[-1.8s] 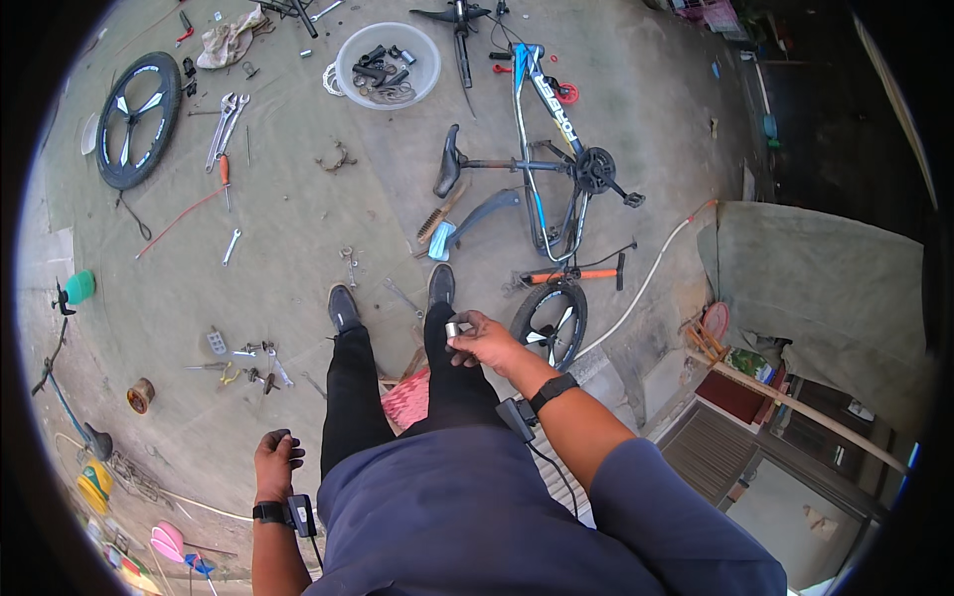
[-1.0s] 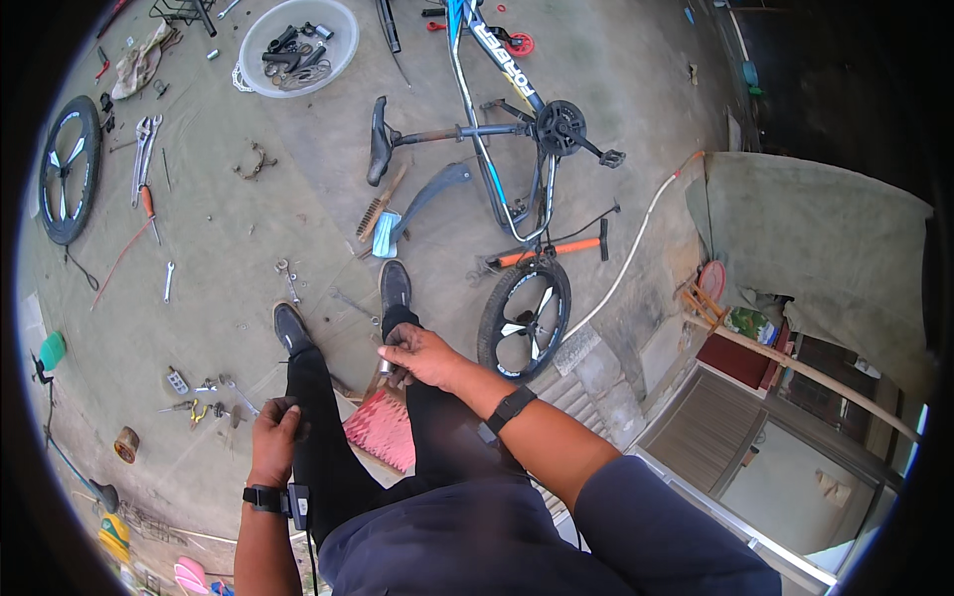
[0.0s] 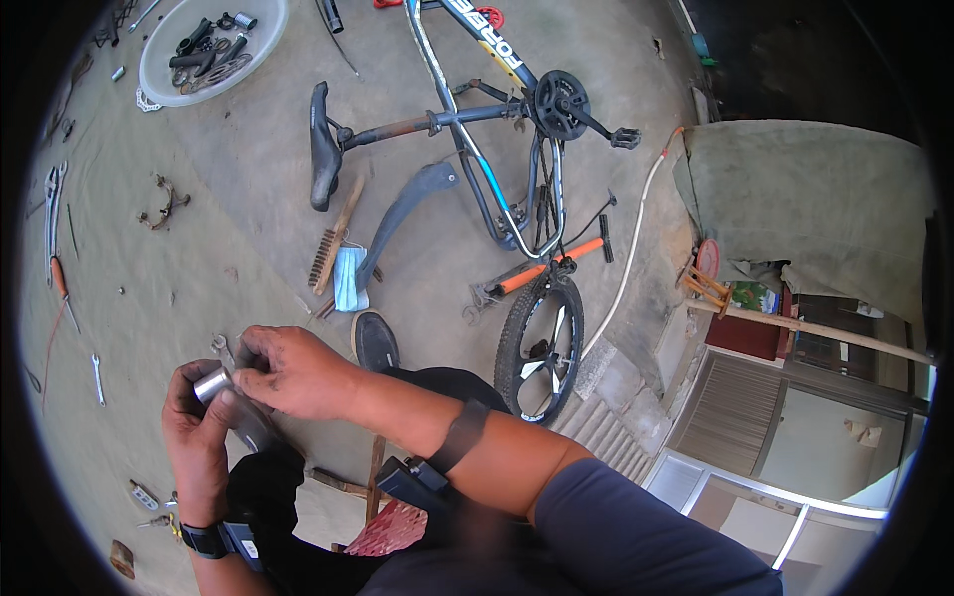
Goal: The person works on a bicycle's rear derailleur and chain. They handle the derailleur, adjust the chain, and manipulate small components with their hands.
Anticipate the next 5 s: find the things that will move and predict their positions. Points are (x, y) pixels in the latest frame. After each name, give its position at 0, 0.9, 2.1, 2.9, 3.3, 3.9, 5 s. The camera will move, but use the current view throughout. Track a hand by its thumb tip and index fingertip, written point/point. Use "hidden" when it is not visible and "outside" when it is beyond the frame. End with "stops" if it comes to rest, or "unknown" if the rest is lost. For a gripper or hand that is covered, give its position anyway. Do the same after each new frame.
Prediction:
silver metal socket: (212, 386) (197, 379) (189, 434) (206, 467) (209, 457) (204, 454) (213, 443)
left hand: (227, 391)/(216, 368) (168, 371)/(200, 368) (160, 421)/(159, 384) (186, 466)/(185, 423) (192, 466)/(198, 434) (178, 456)/(178, 429) (196, 451)/(188, 421)
right hand: (241, 376)/(249, 367) (219, 395)/(211, 362) (229, 451)/(221, 422) (236, 493)/(211, 448) (231, 474)/(217, 431) (234, 470)/(219, 430) (313, 554)/(285, 512)

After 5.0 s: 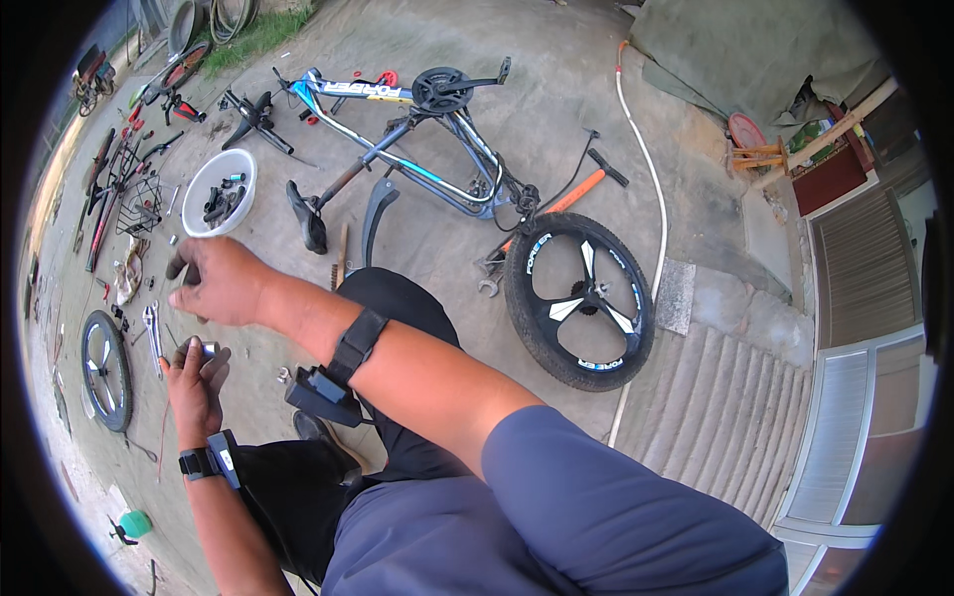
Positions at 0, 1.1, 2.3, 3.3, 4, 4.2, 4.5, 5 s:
silver metal socket: (210, 350) (259, 284) (266, 280) (257, 276) (130, 309) (186, 417) (315, 496) (371, 506)
left hand: (193, 340)/(199, 338) (278, 259)/(272, 253) (290, 253)/(281, 252) (279, 249)/(273, 246) (113, 300)/(117, 297) (162, 410)/(175, 415) (302, 494)/(307, 500) (362, 509)/(364, 510)
right hand: (178, 301)/(178, 280) (516, 223)/(545, 208) (510, 223)/(531, 193) (516, 226)/(539, 194) (523, 133)/(542, 99) (442, 88)/(457, 45) (328, 138)/(322, 86) (302, 210)/(290, 156)

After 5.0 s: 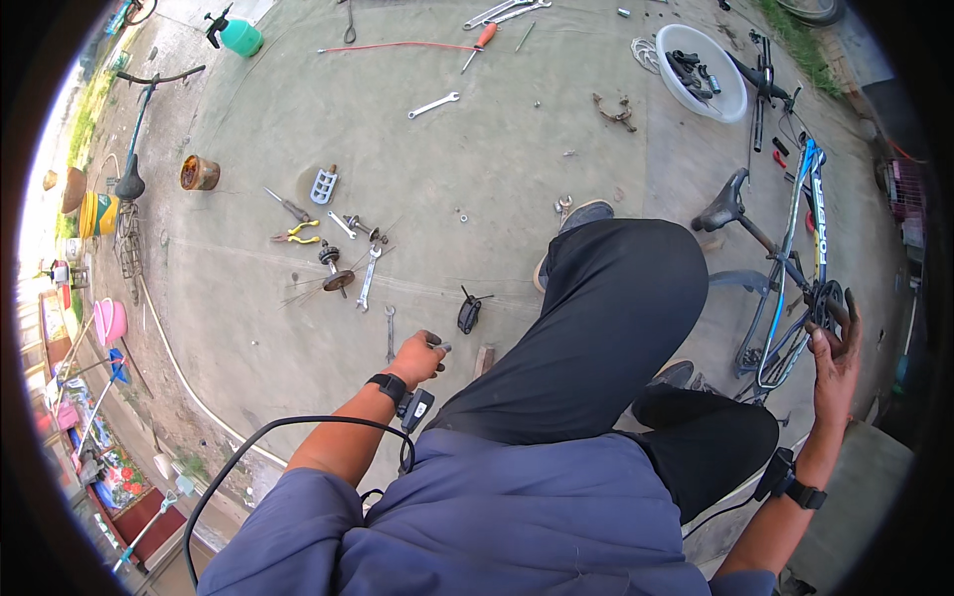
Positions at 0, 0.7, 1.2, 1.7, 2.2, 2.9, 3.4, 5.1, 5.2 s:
silver metal socket: (444, 349) (438, 290) (432, 275) hidden hidden hidden hidden hidden hidden
black folding multi-tool: (470, 313) (470, 313) (470, 317) (517, 206) (862, 306) (854, 349) stops
left hand: (446, 349)/(438, 344) (441, 306)/(439, 297) (466, 311)/(466, 308) (488, 196)/(487, 194) (845, 240)/(838, 229) (850, 304)/(849, 288) (830, 335)/(832, 300) (848, 278)/(839, 293) (851, 286)/(840, 294)
right hand: (820, 332)/(847, 297) (789, 338)/(814, 305) (773, 314)/(795, 281) (760, 312)/(782, 275) (835, 337)/(823, 266) (823, 343)/(812, 328) (812, 343)/(811, 321) (826, 346)/(811, 323) (826, 347)/(812, 324)

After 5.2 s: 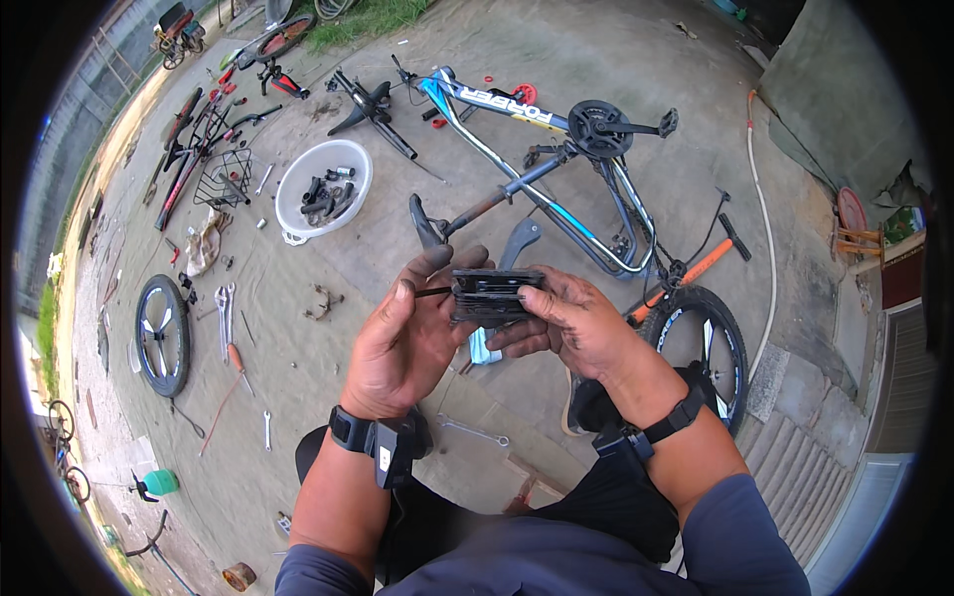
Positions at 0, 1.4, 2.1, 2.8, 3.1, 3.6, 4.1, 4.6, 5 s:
black folding multi-tool: (496, 295) (485, 325) (483, 332) (494, 321) (501, 313) (513, 307) (513, 297) stops
left hand: (396, 282)/(451, 251) (495, 353)/(466, 286) (490, 362)/(472, 287) (476, 349)/(470, 291) (447, 340)/(459, 284) (402, 296)/(447, 293) (435, 298)/(442, 297) (470, 309)/(483, 327) (457, 306)/(472, 317)
right hand: (524, 287)/(499, 285) (486, 344)/(479, 311) (494, 351)/(471, 305) (500, 341)/(492, 296) (512, 319)/(500, 286) (535, 308)/(511, 278) (513, 318)/(510, 270) (514, 306)/(518, 260) (504, 323)/(503, 260)

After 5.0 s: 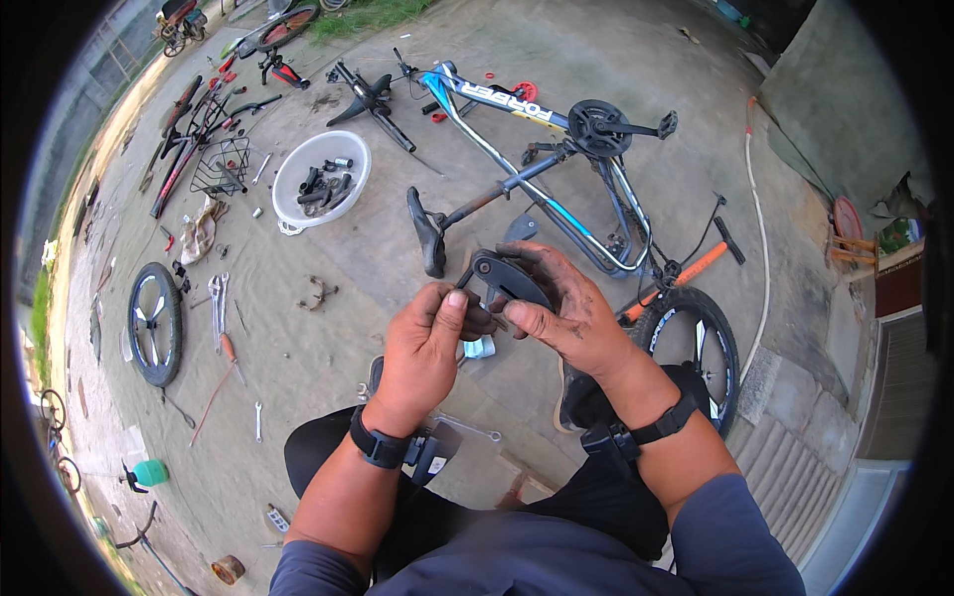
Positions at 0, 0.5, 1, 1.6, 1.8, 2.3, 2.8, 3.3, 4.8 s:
black folding multi-tool: (511, 282) (723, 225) (682, 298) (670, 281) stops
left hand: (460, 295)/(474, 307) (462, 290)/(461, 277) (480, 305)/(470, 290) (475, 303)/(465, 291) (476, 304)/(466, 292) (473, 306)/(466, 295) (478, 305)/(470, 293) (478, 303)/(470, 289) (481, 327)/(474, 295)
right hand: (507, 313)/(506, 251) (703, 218)/(705, 191) (675, 288)/(684, 284) (659, 280)/(674, 274) (661, 279)/(676, 281) (660, 282)/(674, 272) (659, 285)/(672, 274) (658, 287)/(671, 275) (669, 294)/(666, 275)

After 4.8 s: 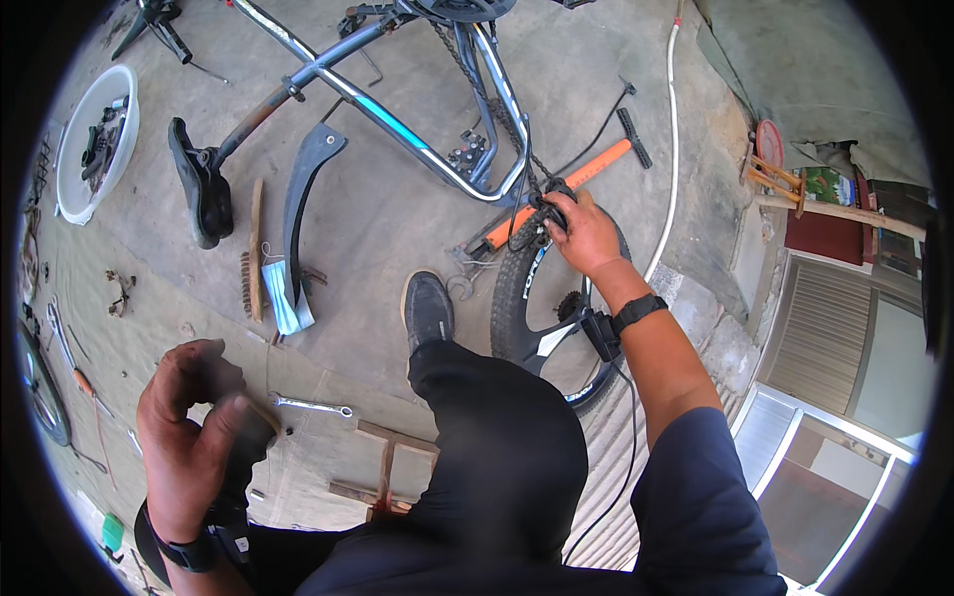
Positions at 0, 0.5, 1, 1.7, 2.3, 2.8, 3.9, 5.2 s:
black folding multi-tool: (558, 206) (561, 193) (566, 238) (544, 229) (561, 224) (562, 187) (234, 423) (109, 319)
left hand: (241, 405)/(217, 351) (238, 407)/(213, 354) (250, 413)/(229, 363) (250, 422)/(227, 376) (249, 422)/(226, 371) (248, 425)/(221, 374) (288, 502)/(276, 311) (91, 352)/(117, 279)
right hand: (552, 225)/(548, 199) (563, 214)/(551, 195) (560, 202)/(561, 203) (553, 198)/(556, 203) (551, 208)/(563, 200) (569, 208)/(553, 193) (289, 466)/(257, 288) (538, 203)/(547, 194)

